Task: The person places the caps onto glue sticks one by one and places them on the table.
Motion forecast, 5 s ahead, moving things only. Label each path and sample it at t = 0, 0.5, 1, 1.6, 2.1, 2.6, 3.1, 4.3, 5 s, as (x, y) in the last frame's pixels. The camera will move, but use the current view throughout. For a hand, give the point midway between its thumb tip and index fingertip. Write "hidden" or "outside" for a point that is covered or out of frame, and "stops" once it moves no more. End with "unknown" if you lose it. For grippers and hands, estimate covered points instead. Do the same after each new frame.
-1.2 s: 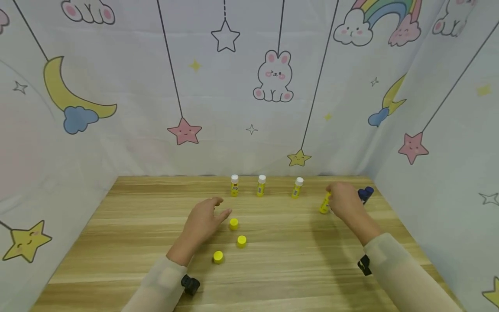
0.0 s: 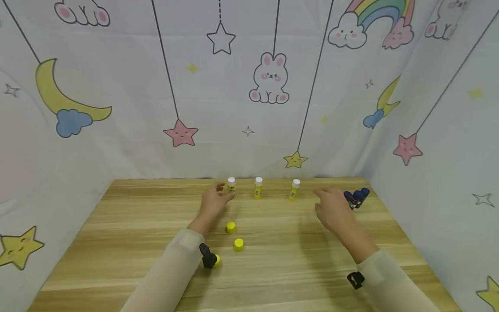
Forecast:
yellow glue stick: (231, 186) (231, 186) (232, 187) (231, 187) (231, 186) (228, 185) (224, 189) (217, 204) (218, 209)
yellow glue stick cap: (239, 244) (239, 244) (239, 244) (239, 244) (239, 244) (239, 244) (239, 244) (236, 243) (245, 224)
left hand: (226, 188) (227, 187) (230, 187) (229, 187) (228, 186) (225, 185) (221, 193) (217, 206) (216, 211)
right hand: (310, 197) (290, 216) (288, 223) (287, 227) (286, 228) (280, 226) (260, 222) (231, 244) (237, 223)

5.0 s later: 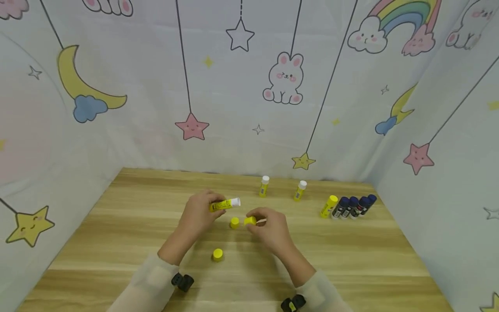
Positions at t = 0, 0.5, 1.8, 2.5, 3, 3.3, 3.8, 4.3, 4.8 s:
yellow glue stick: (225, 205) (227, 207) (233, 210) (236, 212) (239, 213) (240, 214) (242, 217) stops
yellow glue stick cap: (250, 221) (261, 210) (252, 211) (251, 212) (252, 214) (252, 214) (254, 216) stops
left hand: (222, 206) (221, 207) (227, 211) (231, 213) (234, 214) (235, 215) (237, 217) stops
right hand: (242, 220) (255, 209) (250, 209) (248, 210) (248, 212) (248, 213) (250, 215) stops

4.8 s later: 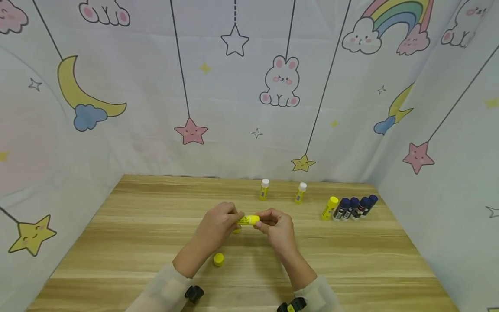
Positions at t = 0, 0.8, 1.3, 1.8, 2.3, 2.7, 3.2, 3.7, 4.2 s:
yellow glue stick: (244, 221) (251, 224) (270, 218) (304, 212) (316, 208) stops
yellow glue stick cap: (255, 220) (262, 221) (283, 215) (314, 206) (320, 199) stops
left hand: (239, 221) (246, 225) (238, 214) (231, 206) (230, 207) (231, 206) (238, 204) (251, 197) (258, 191)
right hand: (251, 219) (257, 219) (276, 212) (303, 204) (311, 197) (312, 197) (313, 196) (308, 197) (289, 212)

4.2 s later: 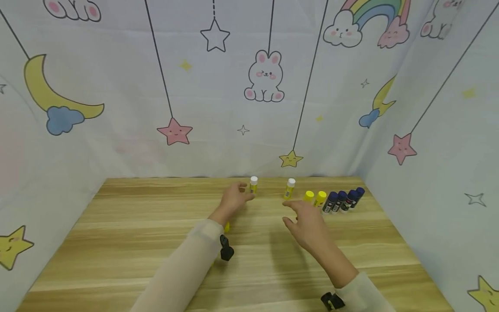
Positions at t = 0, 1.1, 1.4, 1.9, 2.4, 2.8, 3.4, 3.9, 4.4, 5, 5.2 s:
yellow glue stick: (253, 185) (256, 186) (258, 187) (250, 185) (232, 187) (223, 196) (215, 204) (213, 201) (210, 202) stops
yellow glue stick cap: (209, 260) (209, 260) (209, 260) (209, 260) (209, 260) (209, 260) (207, 260) (209, 256) (215, 244) (250, 210) (255, 209)
left hand: (247, 189) (255, 187) (256, 187) (249, 184) (232, 187) (222, 196) (214, 204) (211, 203) (210, 205) (206, 206) (204, 207)
right hand: (278, 210) (258, 223) (257, 223) (255, 224) (239, 232) (215, 246) (203, 260) (204, 256) (210, 246) (245, 209) (251, 207)

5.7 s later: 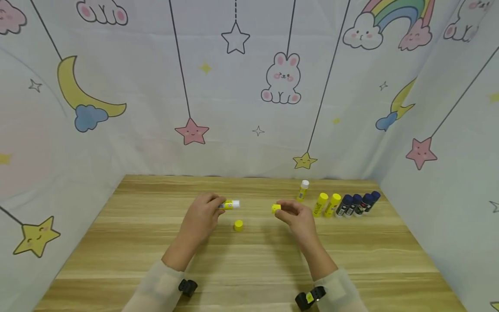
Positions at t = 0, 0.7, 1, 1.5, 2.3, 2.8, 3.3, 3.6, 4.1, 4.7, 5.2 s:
yellow glue stick: (227, 205) (233, 209) (237, 210) (243, 212) (246, 214) (246, 214) (247, 217) (250, 218) (250, 218) (253, 219) (268, 213)
yellow glue stick cap: (276, 208) (274, 209) (268, 212) (262, 212) (260, 213) (258, 214) (259, 216) (261, 218) (262, 217) (264, 217) (280, 209)
left hand: (221, 205) (228, 209) (232, 210) (237, 212) (239, 214) (242, 214) (243, 216) stops
right hand: (271, 206) (270, 208) (264, 210) (259, 210) (255, 212) (254, 212) (254, 215) (257, 216) (257, 216) (260, 215) (275, 207)

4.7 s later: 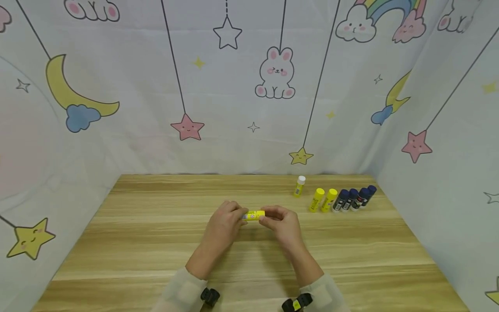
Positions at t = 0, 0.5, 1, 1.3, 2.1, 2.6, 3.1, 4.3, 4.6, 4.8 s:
yellow glue stick: (249, 216) (264, 210) (295, 202) (304, 202) (307, 202) stops
yellow glue stick cap: (260, 214) (277, 206) (300, 196) hidden hidden (310, 193) stops
left hand: (244, 216) (242, 213) (231, 206) (227, 204) (229, 205) (243, 203) (274, 195) (295, 187) stops
right hand: (256, 212) (271, 204) (291, 196) (298, 192) (302, 190) (299, 191) (291, 209) (286, 219) stops

